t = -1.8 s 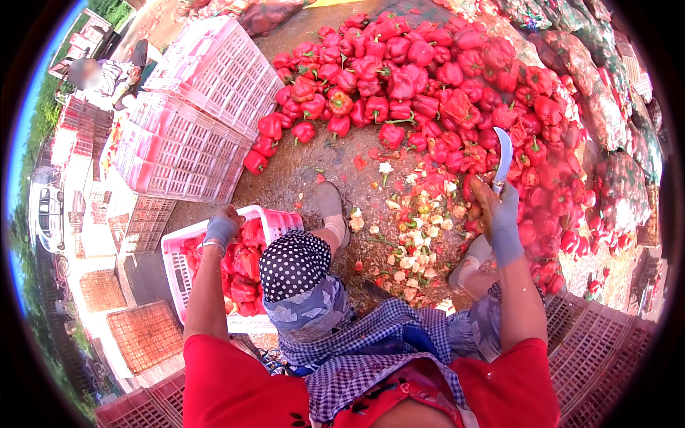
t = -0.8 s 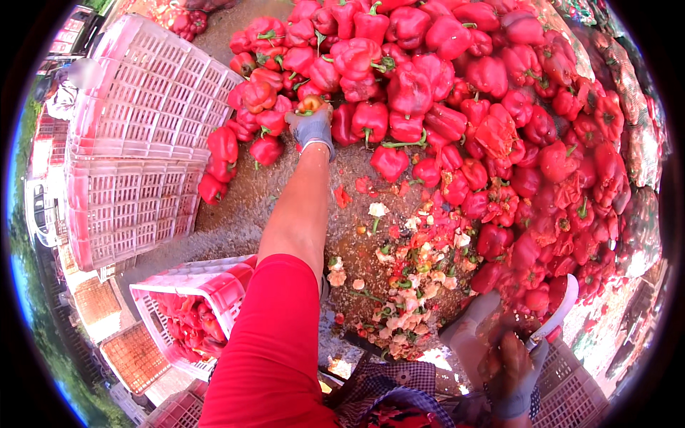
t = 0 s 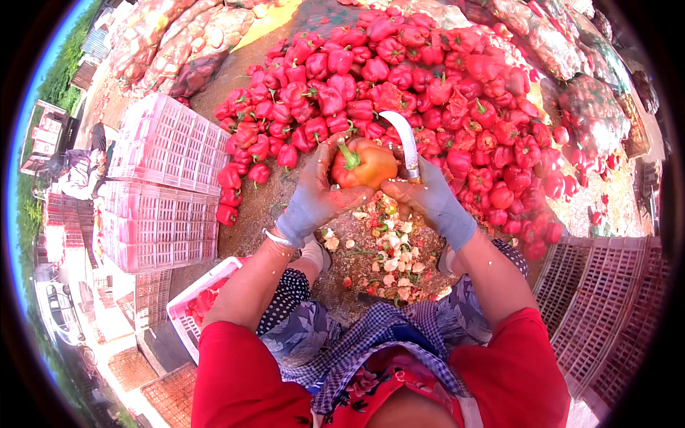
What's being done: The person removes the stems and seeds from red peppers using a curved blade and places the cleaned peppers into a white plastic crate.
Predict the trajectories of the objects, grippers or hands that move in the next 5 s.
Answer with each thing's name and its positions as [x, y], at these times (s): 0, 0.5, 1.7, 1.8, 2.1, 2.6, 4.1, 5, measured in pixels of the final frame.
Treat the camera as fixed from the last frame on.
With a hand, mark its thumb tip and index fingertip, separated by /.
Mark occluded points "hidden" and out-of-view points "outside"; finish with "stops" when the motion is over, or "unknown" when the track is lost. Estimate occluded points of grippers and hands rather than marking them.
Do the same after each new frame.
curved knife: [407, 142] [391, 173] [368, 181] [366, 182] [384, 161] [369, 190] [415, 149] [363, 121]
orange-red bell pepper: [364, 165] [346, 164] [331, 156] [326, 155] [342, 171] [375, 202] [359, 204] [214, 185]
left hand: [370, 194]/[348, 138] [371, 185]/[336, 143] [333, 166]/[307, 149] [327, 164]/[303, 148] [338, 170]/[327, 156] [375, 211]/[364, 183] [357, 205]/[351, 175] [234, 166]/[222, 172]
right hand: [383, 184]/[385, 162] [391, 200]/[396, 175] [395, 203]/[398, 183] [396, 204]/[400, 185] [381, 194]/[387, 151] [386, 226]/[379, 175] [395, 195]/[390, 182] [319, 139]/[314, 129]

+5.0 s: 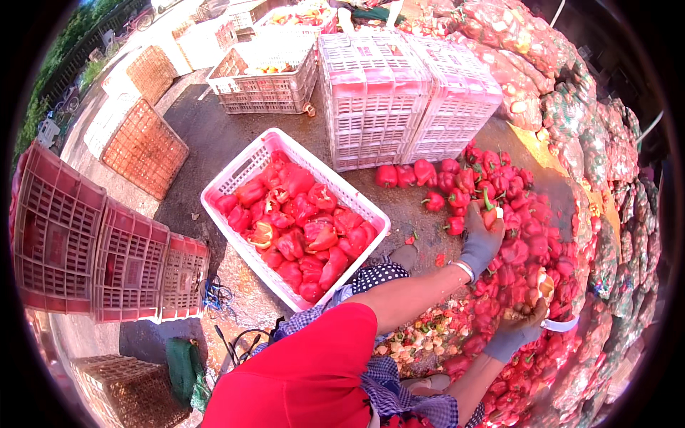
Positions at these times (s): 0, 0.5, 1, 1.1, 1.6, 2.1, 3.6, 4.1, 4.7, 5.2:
curved knife: [557, 325] [603, 88] [554, 290] [540, 308] [498, 336] [513, 348] [532, 348] [528, 341] [524, 333] [515, 332]
orange-red bell pepper: [489, 215] [473, 213] [511, 283] [510, 306] [482, 346] [482, 352] [521, 311] [365, 199] hidden hidden
left hand: [501, 227]/[491, 213] [494, 215]/[484, 209] [517, 251]/[528, 275] [522, 279]/[525, 298] [491, 351]/[495, 341] [493, 357]/[491, 336] [515, 341]/[512, 317] [378, 209]/[366, 186] [307, 245]/[305, 233] [305, 258]/[304, 244]
right hand: [542, 302]/[543, 294] [551, 91]/[557, 77] [529, 299]/[545, 289] [520, 316]/[540, 302] [482, 353]/[497, 343] [489, 358]/[492, 354] [511, 347]/[507, 350] [508, 340]/[503, 346] [503, 334]/[501, 334] [495, 339]/[495, 335]

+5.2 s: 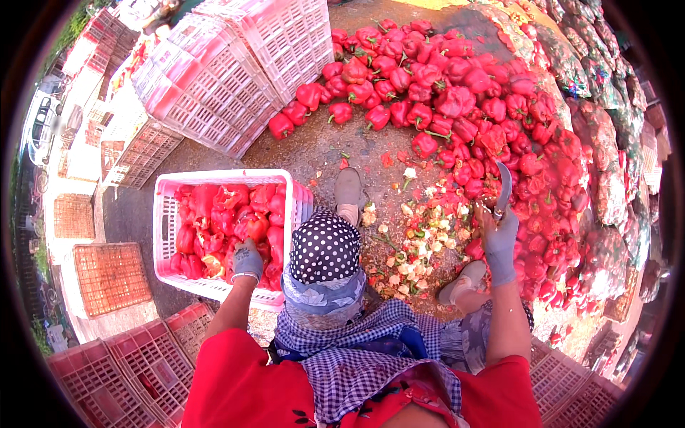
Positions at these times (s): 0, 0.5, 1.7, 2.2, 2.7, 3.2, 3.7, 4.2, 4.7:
curved knife: [504, 189] [512, 206] [512, 218] [483, 202] [486, 204] [482, 204] [472, 198] [475, 197] [483, 197]
red bell pepper: [425, 76] [425, 76] [432, 100] [470, 161] [480, 163] [488, 163] [487, 168] [493, 171] [484, 157]
left hand: [261, 255]/[252, 244] [257, 206]/[249, 206] [430, 99]/[419, 98] [466, 158]/[447, 141] [467, 163]/[457, 137] [471, 148]/[466, 157] [461, 137]/[474, 171] [469, 138]/[479, 173] [456, 126]/[468, 162]
right hand: [486, 211]/[483, 206] [493, 224]/[494, 222] [492, 235]/[492, 226] [475, 229]/[481, 211] [482, 229]/[489, 217] [480, 228]/[489, 217] [477, 223]/[489, 206] [479, 221]/[493, 205] [491, 225]/[502, 209]

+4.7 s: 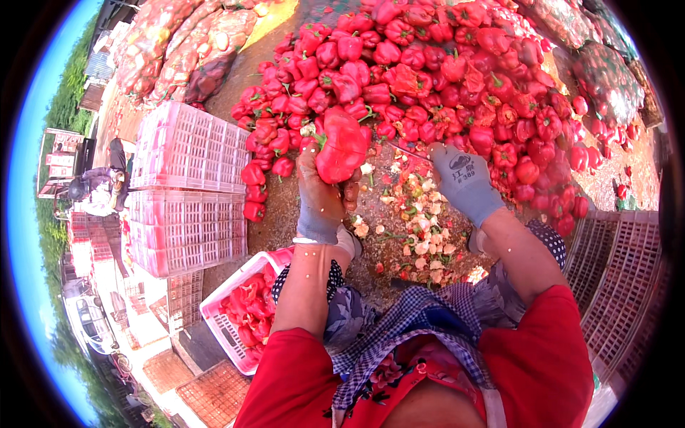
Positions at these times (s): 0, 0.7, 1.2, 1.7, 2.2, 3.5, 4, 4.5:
curved knife: [411, 153] [401, 153] [400, 142] [394, 151] [417, 130] [440, 102] [438, 109] [326, 88]
red bell pepper: [341, 144] [396, 175] [395, 169] [393, 173] [394, 177] [368, 150] [340, 140] [330, 154]
left hand: [306, 142]/[350, 151] [406, 180]/[396, 159] [404, 170]/[397, 153] [402, 172]/[397, 160] [398, 169]/[395, 154] [336, 140]/[338, 126] [324, 134]/[325, 127] [310, 149]/[310, 134]
right hand: [440, 169]/[439, 146] [409, 194]/[408, 149] [413, 179]/[411, 145] [409, 179]/[408, 149] [418, 166]/[418, 153] [412, 138]/[411, 142] [422, 124]/[413, 135] [330, 154]/[330, 125]

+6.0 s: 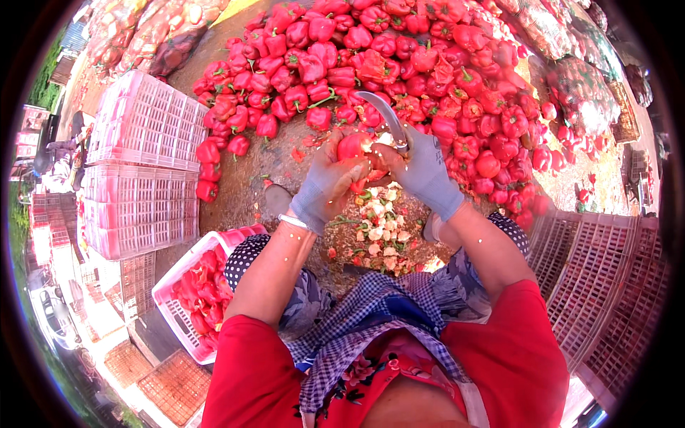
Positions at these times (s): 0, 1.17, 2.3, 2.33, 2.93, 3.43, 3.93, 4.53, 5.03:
curved knife: [387, 117] [422, 96] [476, 126] [478, 130] [460, 121] [464, 130] [354, 111] [383, 134] [376, 132]
red bell pepper: [359, 153] [145, 295] hidden hidden hidden hidden hidden hidden hidden
red bell pepper: [444, 128] [444, 128] [444, 128] [444, 128] [444, 128] [448, 145] [353, 122] [334, 120] [346, 122]
left hand: [366, 166]/[362, 134] [136, 287]/[134, 285] [260, 126]/[266, 118] [275, 122]/[281, 115] [315, 145]/[317, 140] [321, 148]/[324, 143] [311, 124]/[318, 104] [337, 139]/[295, 103] [358, 140]/[316, 100]
right hand: [378, 151]/[381, 136] [407, 123]/[409, 122] [467, 141]/[469, 144] [465, 143]/[468, 147] [432, 130]/[460, 124] [441, 136]/[467, 139] [356, 142]/[349, 85] [378, 166]/[378, 130] [382, 157]/[386, 132]

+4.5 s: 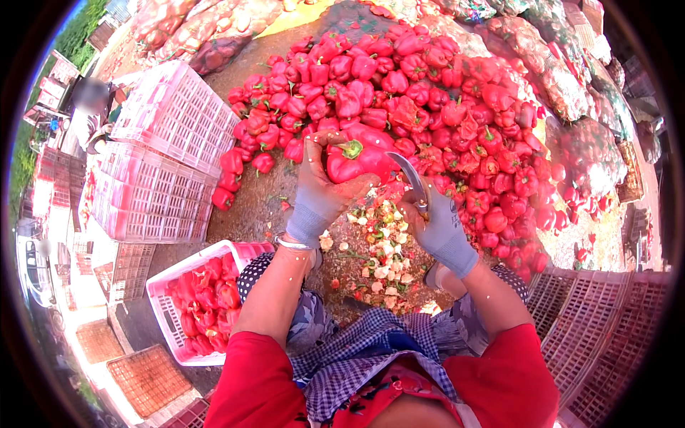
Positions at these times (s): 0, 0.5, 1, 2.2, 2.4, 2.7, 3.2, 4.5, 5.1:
curved knife: [412, 180] [405, 177] [399, 183] [400, 168] [400, 175] [424, 167] [402, 176] [395, 183] [418, 167]
red bell pepper: [361, 157] [372, 161] [356, 156] [361, 183] [368, 196] [378, 200] [376, 194] [375, 203] [381, 203]
left hand: [374, 178]/[342, 137] [391, 182]/[363, 140] [372, 174]/[344, 141] [366, 178]/[358, 158] [373, 183]/[370, 165] [382, 186]/[384, 171] [391, 201]/[381, 177] [383, 205]/[382, 191] [388, 212]/[385, 190]
right hand: [403, 208]/[408, 175] [406, 200]/[413, 178] [403, 202]/[410, 186] [393, 209]/[406, 154] [400, 222]/[405, 163] [409, 228]/[409, 174] [399, 221]/[402, 176] [402, 209]/[399, 191] [414, 203]/[406, 184]

